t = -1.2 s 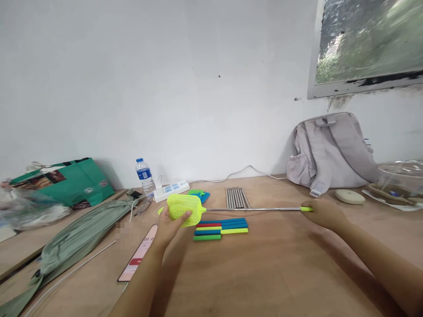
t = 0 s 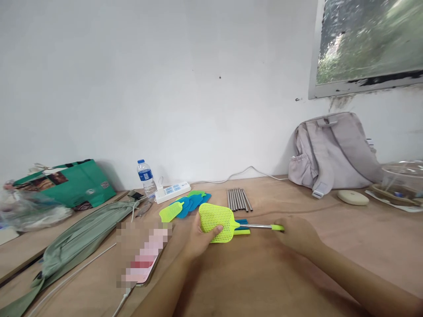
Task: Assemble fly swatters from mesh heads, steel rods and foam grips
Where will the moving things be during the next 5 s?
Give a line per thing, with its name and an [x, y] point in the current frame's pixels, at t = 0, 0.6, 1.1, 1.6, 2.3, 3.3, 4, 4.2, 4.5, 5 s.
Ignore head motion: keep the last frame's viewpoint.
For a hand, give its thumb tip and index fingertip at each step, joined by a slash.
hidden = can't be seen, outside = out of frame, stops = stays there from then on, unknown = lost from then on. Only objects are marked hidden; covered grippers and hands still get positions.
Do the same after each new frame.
yellow-green telescopic fly swatter: [251, 226] [251, 227] [255, 227] [279, 195] [318, 205] [323, 208] stops
telescopic steel rod: [248, 200] [248, 200] [248, 200] [248, 200] [248, 200] [248, 200] [248, 199] [248, 200] [252, 201] [259, 196]
left hand: [223, 225]/[213, 210] [222, 225]/[211, 210] [225, 227]/[217, 211] [199, 214]/[194, 211] [196, 214]/[191, 213] [203, 216]/[200, 214] [211, 224]/[214, 223] [198, 217]/[201, 211] [183, 213]/[183, 203] [184, 212]/[182, 205]
right hand: [278, 230]/[278, 235] [275, 233]/[275, 237] [274, 235]/[272, 237] [295, 206]/[292, 205] [330, 212]/[331, 215] [262, 230]/[257, 230] [251, 212]/[248, 211] [252, 211]/[252, 210] [254, 209]/[256, 208] [265, 198]/[267, 198]

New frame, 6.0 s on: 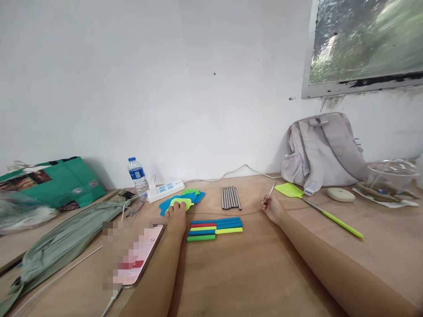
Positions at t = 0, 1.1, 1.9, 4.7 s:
yellow-green mesh swatter head: [180, 203] [198, 231] [207, 244] [210, 243]
telescopic steel rod: [270, 194] [254, 213] [246, 234] [258, 238]
left hand: [179, 211]/[183, 207] [190, 213]/[193, 220] [211, 221]/[207, 230] [215, 237]/[209, 241]
right hand: [262, 195]/[264, 199] [259, 214]/[269, 225] [258, 235]/[273, 243] [267, 243]/[277, 244]

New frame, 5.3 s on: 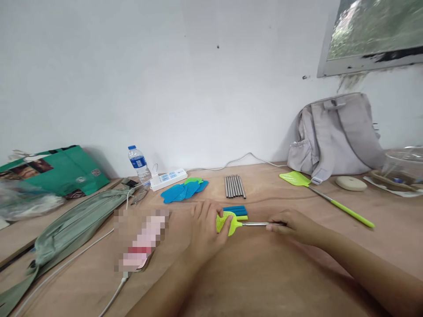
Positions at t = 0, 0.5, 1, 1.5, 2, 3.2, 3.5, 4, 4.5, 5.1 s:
yellow-green mesh swatter head: [225, 224] [249, 161] [331, 187] [331, 199] [331, 201] [334, 212] [346, 223] [310, 214] [298, 207] [325, 183]
telescopic steel rod: [262, 224] [270, 196] [272, 207] [272, 211] [273, 211] [285, 232] [280, 230] [264, 225] [259, 224] [233, 211]
yellow-green foam grip: [237, 218] [237, 218] [235, 218] [235, 218] [238, 217] [260, 243] [248, 235] [229, 233] hidden hidden
left hand: [228, 214]/[221, 218] [225, 219]/[228, 212] [227, 220]/[230, 218] [230, 221]/[232, 218] [236, 220]/[237, 217] [261, 249]/[256, 249] [252, 239]/[250, 232] [250, 234]/[254, 227] [248, 233]/[250, 240] [227, 215]/[225, 229]
right hand: [266, 227]/[275, 235] [275, 202]/[270, 213] [266, 211]/[269, 210] [276, 200]/[272, 211] [281, 199]/[275, 207] [277, 222]/[280, 235] [269, 221]/[274, 236] [261, 215]/[268, 231] [262, 211]/[275, 226] [292, 186]/[299, 199]

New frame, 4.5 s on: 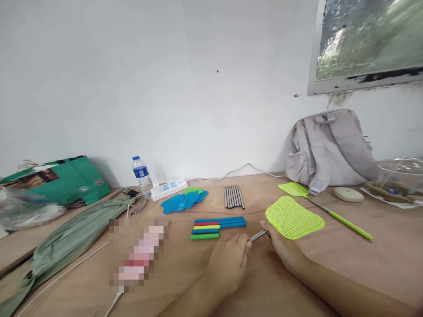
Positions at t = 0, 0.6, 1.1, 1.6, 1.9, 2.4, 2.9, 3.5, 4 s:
yellow-green mesh swatter head: [294, 217] [319, 194] [262, 202] [274, 194] [277, 208] [275, 212] [273, 215] [279, 231] [283, 238]
telescopic steel rod: [258, 235] [232, 221] [236, 228] [241, 232] [243, 233] [242, 233] [242, 235] [241, 236] [246, 237]
yellow-green foam grip: hidden hidden hidden hidden hidden hidden [212, 252] [208, 242] [211, 242]
left hand: [247, 244]/[248, 252] [225, 226]/[224, 240] [234, 232]/[228, 242] [237, 237]/[238, 238] [239, 238]/[238, 240] [239, 238]/[238, 242] [239, 238]/[235, 244] [237, 240]/[236, 237] [241, 241]/[243, 237]
right hand: [260, 221]/[273, 238] [289, 197]/[297, 210] [269, 209]/[271, 222] [272, 210]/[273, 210] [265, 218]/[264, 219] [261, 224]/[258, 226] [260, 227]/[257, 226] [257, 241]/[243, 237] [257, 237]/[250, 238]

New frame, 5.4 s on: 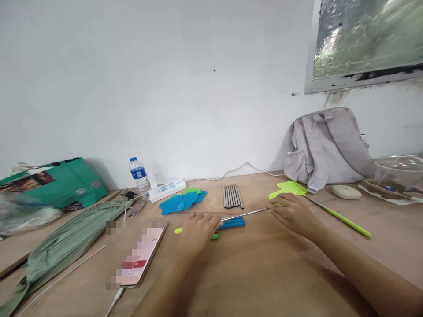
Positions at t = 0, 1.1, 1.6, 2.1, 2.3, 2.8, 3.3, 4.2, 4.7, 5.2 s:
yellow-green mesh swatter head: [288, 196] [332, 205] [349, 198] [363, 194] [369, 194] [369, 195] [356, 208] [348, 206] [354, 202] [355, 202]
telescopic steel rod: [245, 214] [241, 210] [246, 208] [251, 205] [253, 205] [250, 206] [237, 202] [233, 213] [235, 211] [234, 210]
yellow-green foam grip: [193, 226] [175, 214] [165, 216] [161, 213] [160, 213] [155, 214] [145, 198] [131, 222] [125, 222] [126, 220]
left hand: [221, 224]/[217, 224] [199, 216]/[197, 217] [188, 216]/[185, 216] [182, 214]/[181, 213] [180, 214]/[180, 213] [175, 215]/[175, 217] [160, 197]/[139, 197] [131, 213]/[140, 222] [124, 215]/[135, 222] [125, 214]/[135, 222]
right hand: [272, 210]/[267, 210] [280, 207]/[281, 213] [294, 199]/[297, 206] [306, 197]/[313, 203] [311, 196]/[318, 203] [309, 200]/[317, 207] [292, 206]/[304, 212] [288, 207]/[289, 215] [294, 204]/[303, 213] [296, 204]/[303, 213]

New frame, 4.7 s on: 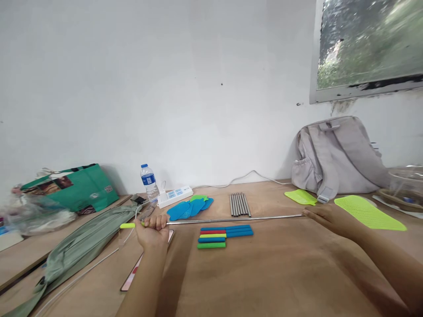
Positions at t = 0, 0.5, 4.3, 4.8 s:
yellow-green mesh swatter head: [368, 213] [369, 213] [305, 208] [286, 217]
telescopic steel rod: [243, 218] [242, 218] [233, 216] [231, 220]
yellow-green foam grip: [137, 225] [138, 224] [171, 224] [187, 224]
left hand: [136, 219]/[147, 226] [137, 218]/[146, 226] [161, 220]/[168, 222] [174, 220]/[183, 221]
right hand: [303, 213]/[313, 223] [306, 213]/[314, 223] [301, 207]/[297, 198] [281, 214]/[282, 207]

